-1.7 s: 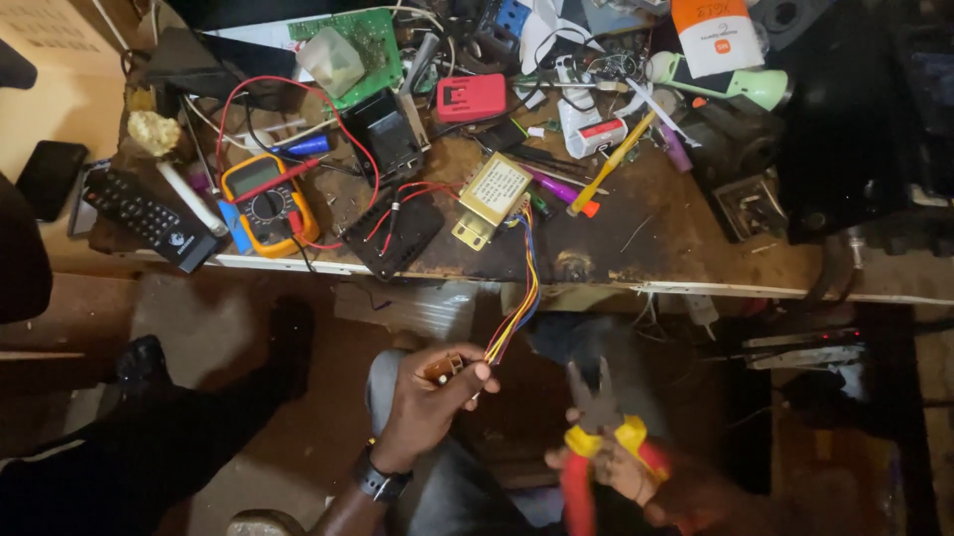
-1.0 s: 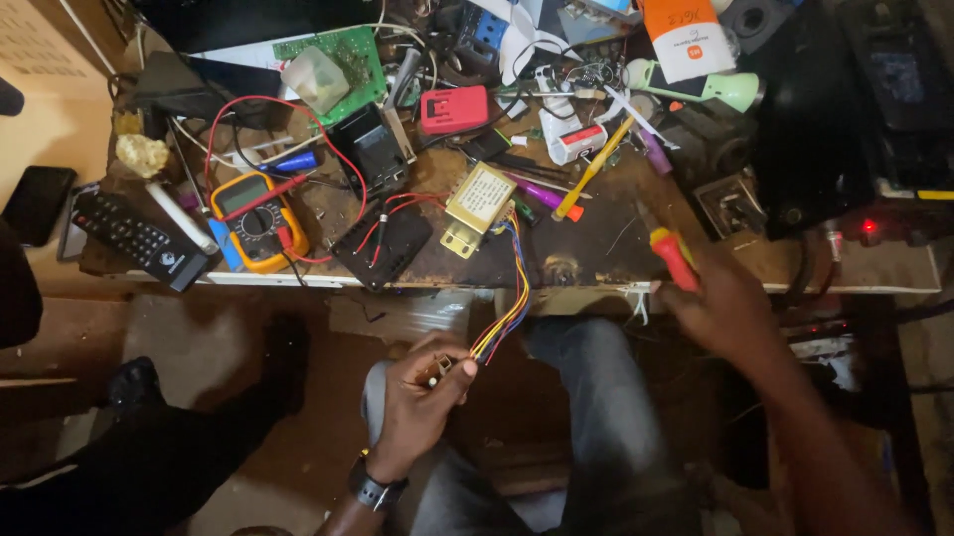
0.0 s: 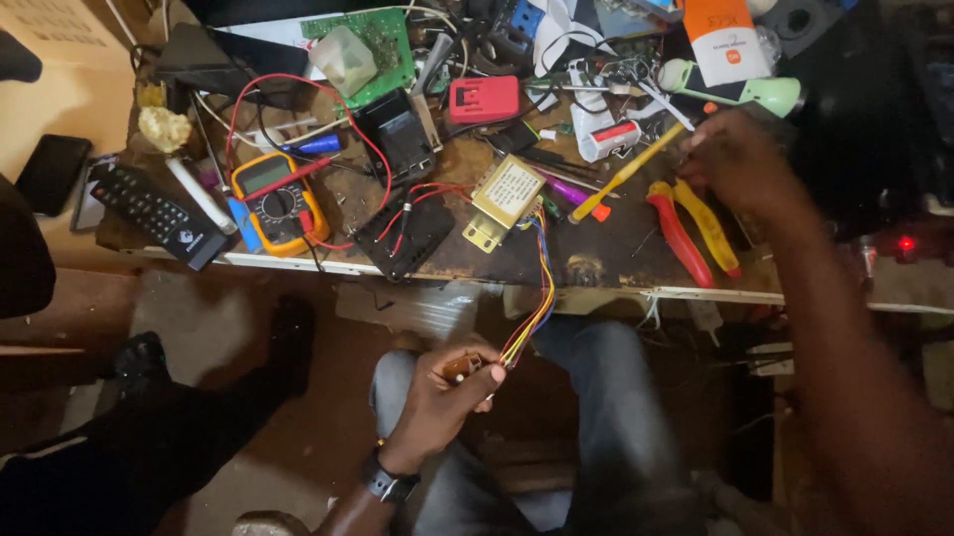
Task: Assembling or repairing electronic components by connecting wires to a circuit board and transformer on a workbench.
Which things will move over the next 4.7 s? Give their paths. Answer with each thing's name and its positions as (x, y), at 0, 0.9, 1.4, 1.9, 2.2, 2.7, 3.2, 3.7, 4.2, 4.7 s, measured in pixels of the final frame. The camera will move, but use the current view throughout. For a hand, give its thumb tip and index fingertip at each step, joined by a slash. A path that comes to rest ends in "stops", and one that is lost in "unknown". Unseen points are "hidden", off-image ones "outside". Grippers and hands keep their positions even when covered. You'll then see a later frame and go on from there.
silver nail clipper: hidden (646, 225) (569, 390) (567, 418) (571, 380) (547, 362) stops
left hand: (501, 369)/(501, 367) (498, 366)/(498, 368) (492, 367)/(501, 368) (507, 376)/(516, 381) (508, 378)/(514, 376) (508, 375)/(504, 378) (514, 381)/(506, 380) (509, 376)/(512, 371) (507, 375)/(505, 373) (502, 373)/(500, 371)
right hand: (694, 141)/(696, 146) (676, 219)/(686, 223) (573, 399)/(565, 346) (570, 427)/(552, 414) (562, 405)/(570, 354) (550, 377)/(558, 333) (539, 372)/(550, 339) stops

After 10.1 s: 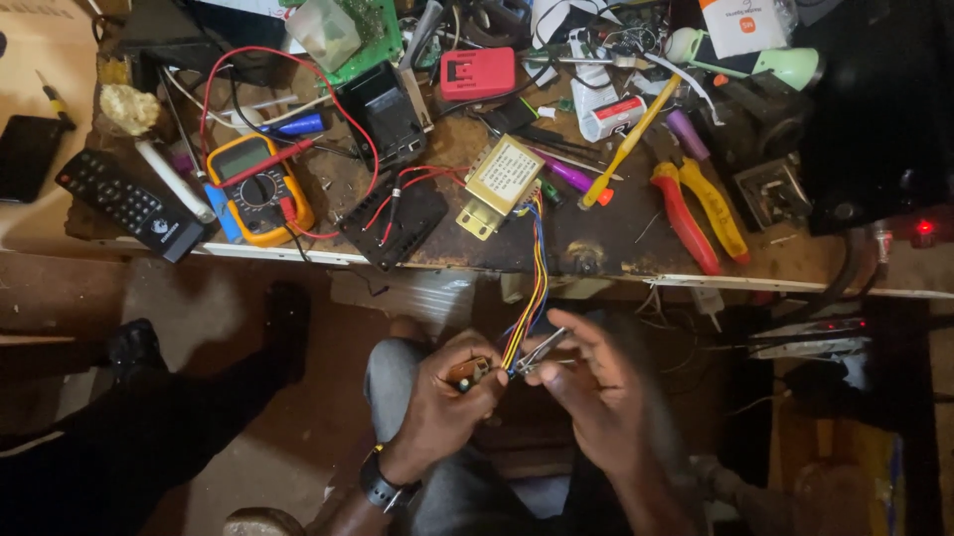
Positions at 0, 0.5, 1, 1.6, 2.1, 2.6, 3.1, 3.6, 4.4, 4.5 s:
right hand: (547, 369)/(551, 317) (536, 370)/(540, 326) (544, 368)/(544, 329) (538, 355)/(535, 321) (536, 348)/(537, 326) (537, 353)/(542, 340) (543, 357)/(547, 319) (533, 360)/(539, 320) (536, 348)/(541, 334) (538, 345)/(543, 336)

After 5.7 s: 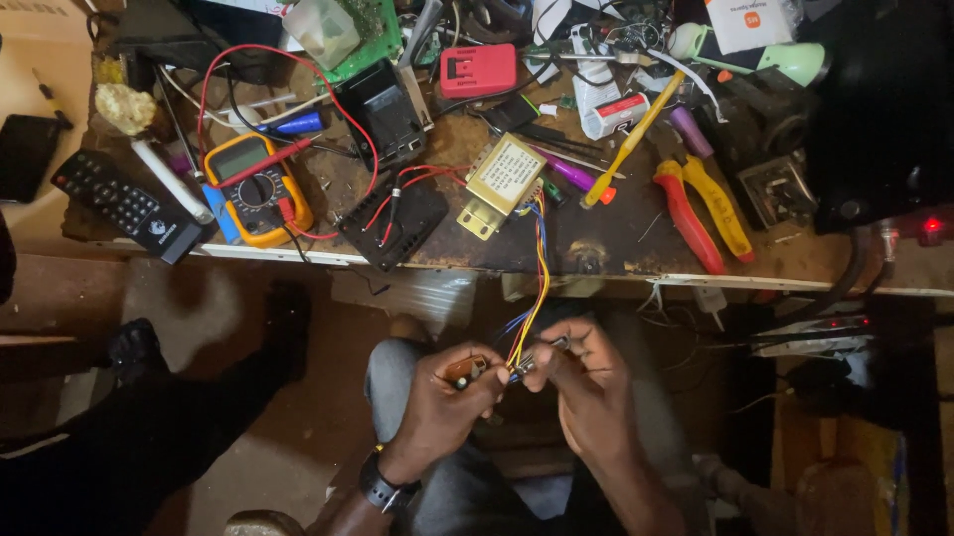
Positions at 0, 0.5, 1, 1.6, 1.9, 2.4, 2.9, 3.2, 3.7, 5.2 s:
right hand: (540, 347)/(546, 340) (548, 364)/(552, 324) (529, 365)/(537, 325) (526, 366)/(538, 342) (531, 364)/(542, 342) (522, 374)/(530, 351) (540, 357)/(538, 336) (528, 369)/(535, 345) (544, 351)/(533, 336) (532, 352)/(530, 337)

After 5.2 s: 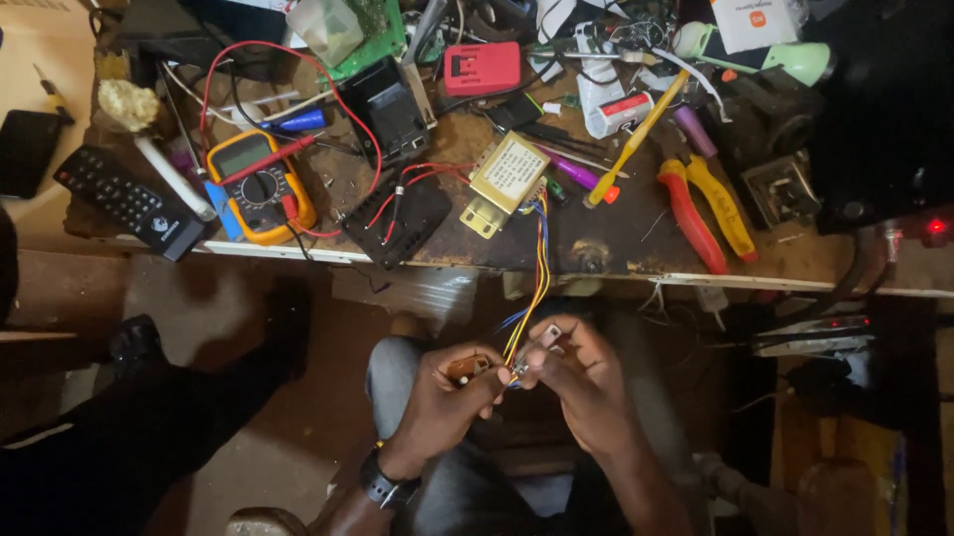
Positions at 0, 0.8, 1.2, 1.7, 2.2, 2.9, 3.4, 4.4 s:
silver nail clipper: (538, 348) (536, 344) (537, 343) (552, 360) (558, 409) (700, 302) hidden hidden
multicoloured transformer wire bundle: (543, 287) (542, 286) (543, 285) (544, 288) (547, 290) (542, 286) (548, 284) (533, 271)
white connector with short wire stubs: hidden hidden hidden (512, 379) (523, 388) (619, 281) hidden hidden
left hand: (509, 368)/(508, 386) (513, 368)/(506, 384) (514, 371)/(508, 384) (510, 367)/(506, 379) (520, 382)/(520, 390) (510, 364)/(513, 383) (517, 364)/(515, 387) (444, 319)/(449, 360)
right hand: (534, 352)/(532, 337) (534, 346)/(529, 333) (532, 343)/(530, 335) (553, 342)/(560, 345) (554, 393)/(546, 377) (647, 306)/(661, 294) outside (591, 126)/(551, 111)

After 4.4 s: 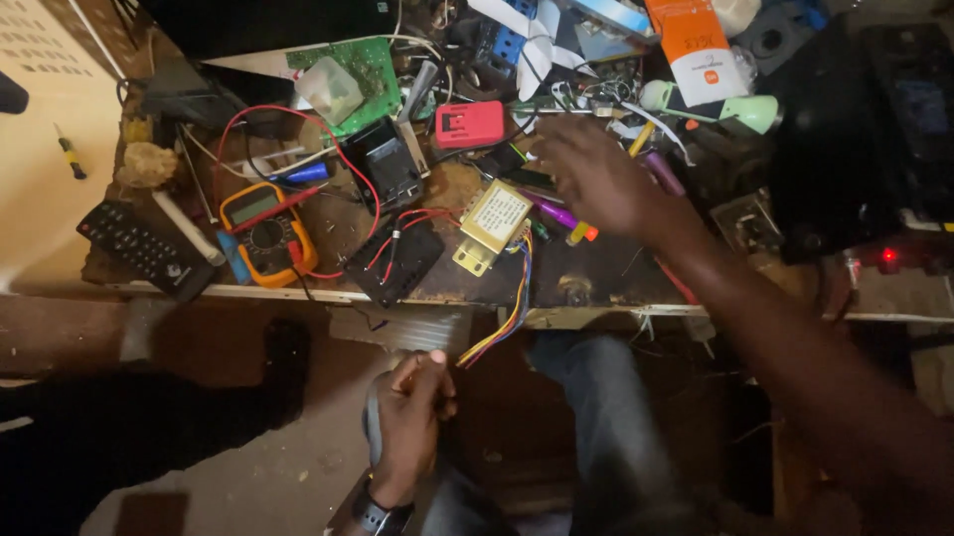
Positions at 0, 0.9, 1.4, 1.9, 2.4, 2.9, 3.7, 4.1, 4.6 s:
small brown circuit board: hidden (460, 340) (483, 275) (495, 277) (473, 276) (472, 279) (482, 279) (488, 280) hidden
multicoloured transformer wire bundle: (520, 305) (533, 302) (530, 292) (525, 273) (521, 303) (528, 305) (522, 302) (532, 297) (526, 275)
left hand: (438, 352)/(443, 391) (488, 327)/(488, 334) (513, 261)/(513, 266) (530, 259)/(515, 260) (512, 264)/(513, 265) (511, 266)/(517, 271) (526, 275)/(516, 272) (518, 272)/(505, 262) (544, 308)/(530, 319)
right hand: (568, 174)/(533, 162) (540, 275)/(537, 272) (531, 260)/(524, 253) (532, 261)/(520, 266) (539, 255)/(532, 258) (531, 256)/(521, 262) stops

